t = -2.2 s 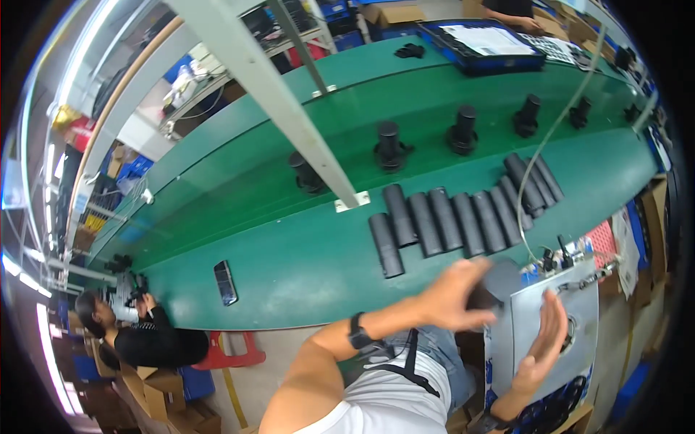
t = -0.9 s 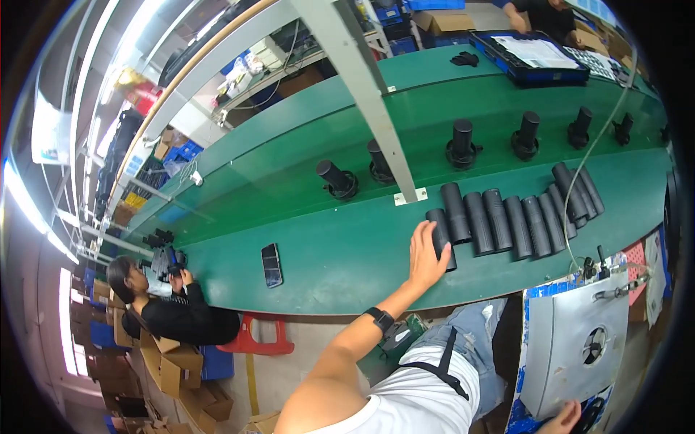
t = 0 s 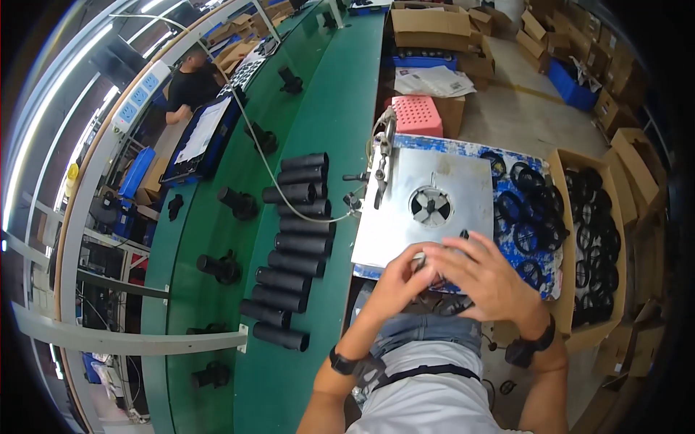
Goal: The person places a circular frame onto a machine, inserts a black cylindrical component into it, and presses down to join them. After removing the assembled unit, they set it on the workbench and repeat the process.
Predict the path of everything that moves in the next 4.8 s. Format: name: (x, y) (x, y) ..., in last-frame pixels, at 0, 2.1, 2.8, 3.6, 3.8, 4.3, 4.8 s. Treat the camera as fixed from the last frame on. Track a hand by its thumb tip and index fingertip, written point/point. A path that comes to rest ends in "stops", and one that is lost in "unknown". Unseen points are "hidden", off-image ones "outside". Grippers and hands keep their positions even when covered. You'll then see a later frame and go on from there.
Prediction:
black circular frame: (447, 271) (433, 202) (419, 208) (434, 204) (440, 201) (427, 208) (427, 208)
left hand: (430, 267)/(435, 247) (426, 212)/(413, 187) (356, 160)/(350, 170) (439, 231)/(426, 219) (450, 229)/(435, 219) (420, 244)/(417, 227) (322, 309)/(323, 304)
right hand: (460, 310)/(438, 261) (433, 226)/(447, 182) (415, 227)/(449, 190) (438, 211)/(450, 202) (449, 205)/(467, 201) (465, 149)/(469, 144) (457, 92)/(465, 98)

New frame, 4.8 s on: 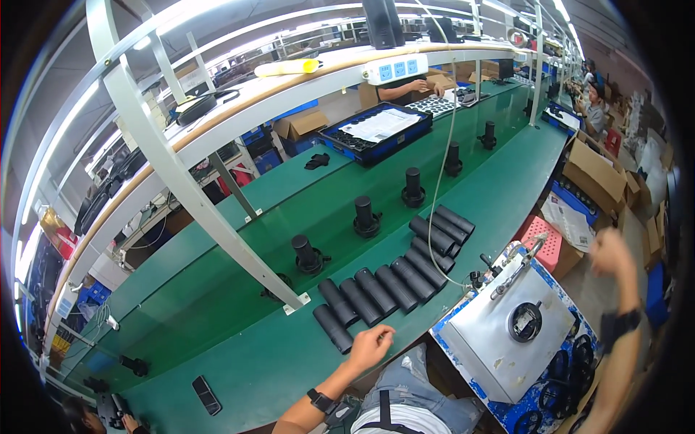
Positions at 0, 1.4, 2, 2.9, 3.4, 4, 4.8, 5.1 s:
black cylindrical tube: (333, 329) (333, 329) (333, 329) (332, 330) (470, 348) (540, 358) (553, 314) (547, 316)
left hand: (399, 335)/(401, 332) (519, 348)/(514, 334) (520, 342)/(518, 330) (336, 322)/(318, 317) (455, 344)/(472, 346) (505, 338)/(506, 345) (499, 341)/(496, 341) (499, 341)/(498, 341)
right hand: (601, 254)/(602, 261) (534, 326)/(545, 337) (535, 324)/(543, 326) (558, 367)/(552, 371) (501, 341)/(490, 316) (544, 379)/(566, 349) (555, 328)/(560, 300) (541, 317)/(551, 304)

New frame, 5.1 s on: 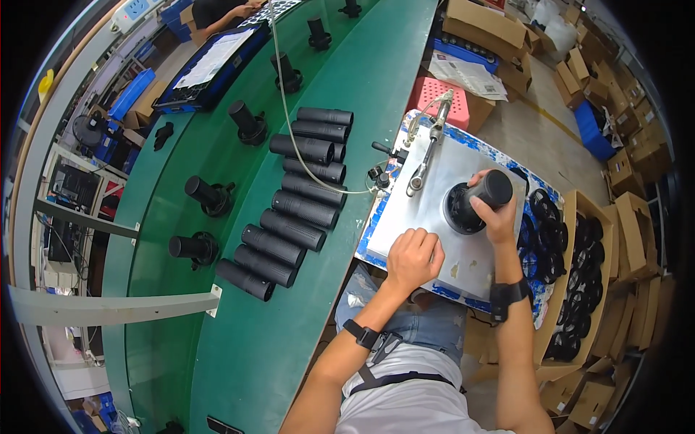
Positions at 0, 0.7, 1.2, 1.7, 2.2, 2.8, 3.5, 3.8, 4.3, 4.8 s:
black circular frame: (463, 209) (463, 209) (463, 209) (463, 209) (463, 209) (463, 209) (463, 209) (463, 209) (463, 209) (436, 292)
black cylindrical tube: (484, 197) (482, 197) (482, 202) (478, 197) (474, 194) (474, 191) (474, 194) (479, 194) (479, 198) (474, 254)
left hand: (435, 242)/(433, 243) (434, 243)/(433, 244) (434, 245)/(432, 246) (430, 246)/(429, 246) (489, 290)/(475, 269) (480, 274)/(474, 268) (377, 147)/(376, 138) (387, 150)/(387, 145) (385, 148)/(380, 150) (429, 307)/(411, 236)
right hand: (476, 199)/(481, 177) (478, 180)/(492, 170) (481, 193)/(483, 175) (475, 194)/(475, 176) (467, 190)/(470, 175) (469, 186)/(471, 174) (474, 188)/(474, 174) (479, 188)/(478, 173) (479, 190)/(481, 176) (495, 314)/(474, 225)

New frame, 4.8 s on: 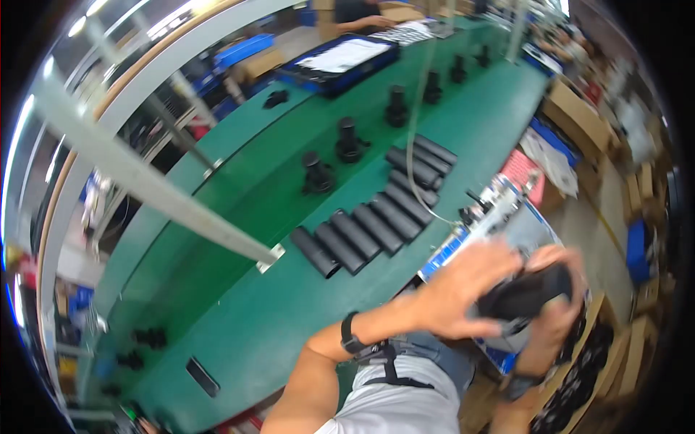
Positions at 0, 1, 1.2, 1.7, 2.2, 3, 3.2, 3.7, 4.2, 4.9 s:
black circular frame: (497, 309) (232, 268) (272, 270) stops
black cylindrical tube: (529, 295) (213, 257) (233, 252) stops
black circular frame: hidden hidden (539, 338) (563, 350) (504, 344) (532, 316) (532, 315) (532, 275) (531, 267) (533, 268)
left hand: (491, 317)/(504, 255) (216, 247)/(201, 254) (217, 269)/(203, 269) (449, 324)/(455, 306) (486, 321)/(494, 311) (511, 296)/(508, 297) (512, 305)/(508, 293) (512, 278)/(522, 256) (516, 259)/(526, 236) (514, 258)/(524, 242)
right hand: (556, 302)/(548, 257) (514, 336)/(533, 325) (521, 333)/(534, 325) (537, 363)/(546, 365) (483, 345)/(491, 330) (514, 315)/(523, 308) (514, 313)/(523, 305) (517, 284)/(527, 272) (528, 269)/(540, 257) (506, 283)/(540, 262)

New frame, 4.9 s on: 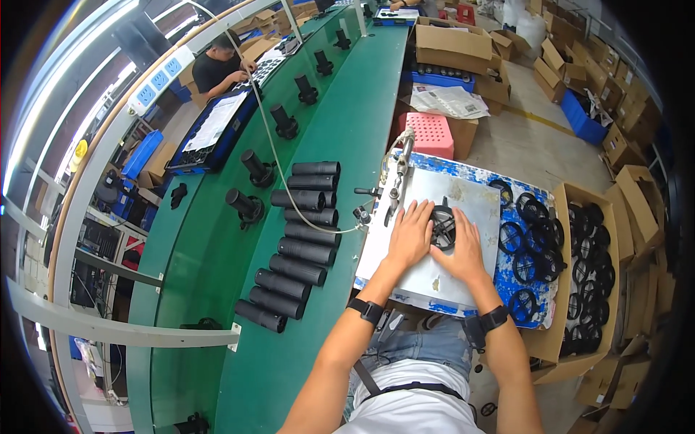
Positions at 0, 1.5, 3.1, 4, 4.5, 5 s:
black cylindrical tube: (260, 316) (260, 316) (260, 316) (358, 307) (446, 278) (461, 231)
left hand: (429, 224)/(430, 202) (450, 248)/(443, 232) (321, 302)/(316, 296) (328, 309)/(352, 283) (406, 278)/(446, 302) (416, 264)/(407, 243)
right hand: (434, 250)/(456, 211) (453, 223)/(467, 209) (477, 199)/(485, 204) (392, 256)/(365, 243) (488, 255)/(458, 225) (476, 241)/(479, 204)

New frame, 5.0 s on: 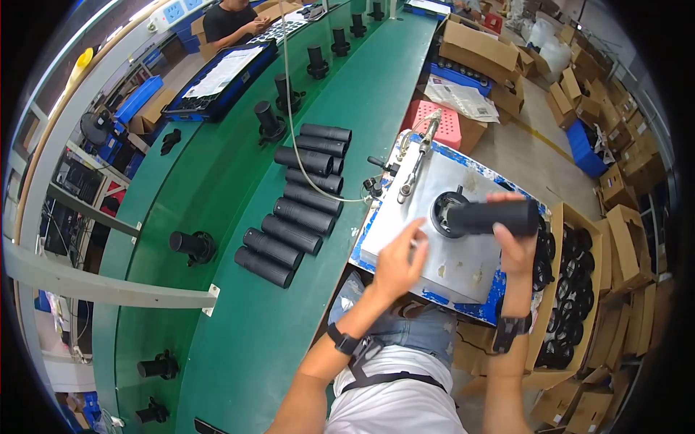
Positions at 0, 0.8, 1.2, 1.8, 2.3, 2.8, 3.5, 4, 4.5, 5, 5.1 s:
black circular frame: (450, 215) (450, 215) (450, 215) (450, 215) (450, 215) (450, 215) (450, 215) (425, 246) (223, 285) (202, 253) (203, 254)
black cylindrical tube: (492, 218) (465, 199) (464, 202) (463, 200) (461, 201) (461, 201) (462, 206) (442, 221) (214, 265) (189, 243) (190, 242)
left hand: (426, 246)/(419, 223) (410, 235)/(410, 225) (410, 237)/(412, 227) (410, 237)/(412, 227) (415, 239)/(414, 229) (406, 225)/(405, 216) (387, 165)/(375, 168) (425, 254)/(417, 186) (226, 271)/(199, 264) (193, 234)/(172, 244) (190, 234)/(167, 244)
right hand: (494, 234)/(500, 198) (449, 204)/(456, 188) (450, 209)/(454, 195) (455, 201)/(463, 194) (456, 213)/(462, 193) (456, 207)/(460, 190) (446, 210)/(452, 199) (436, 251)/(445, 178) (525, 256)/(522, 251) (489, 266)/(501, 249) (490, 266)/(500, 250)

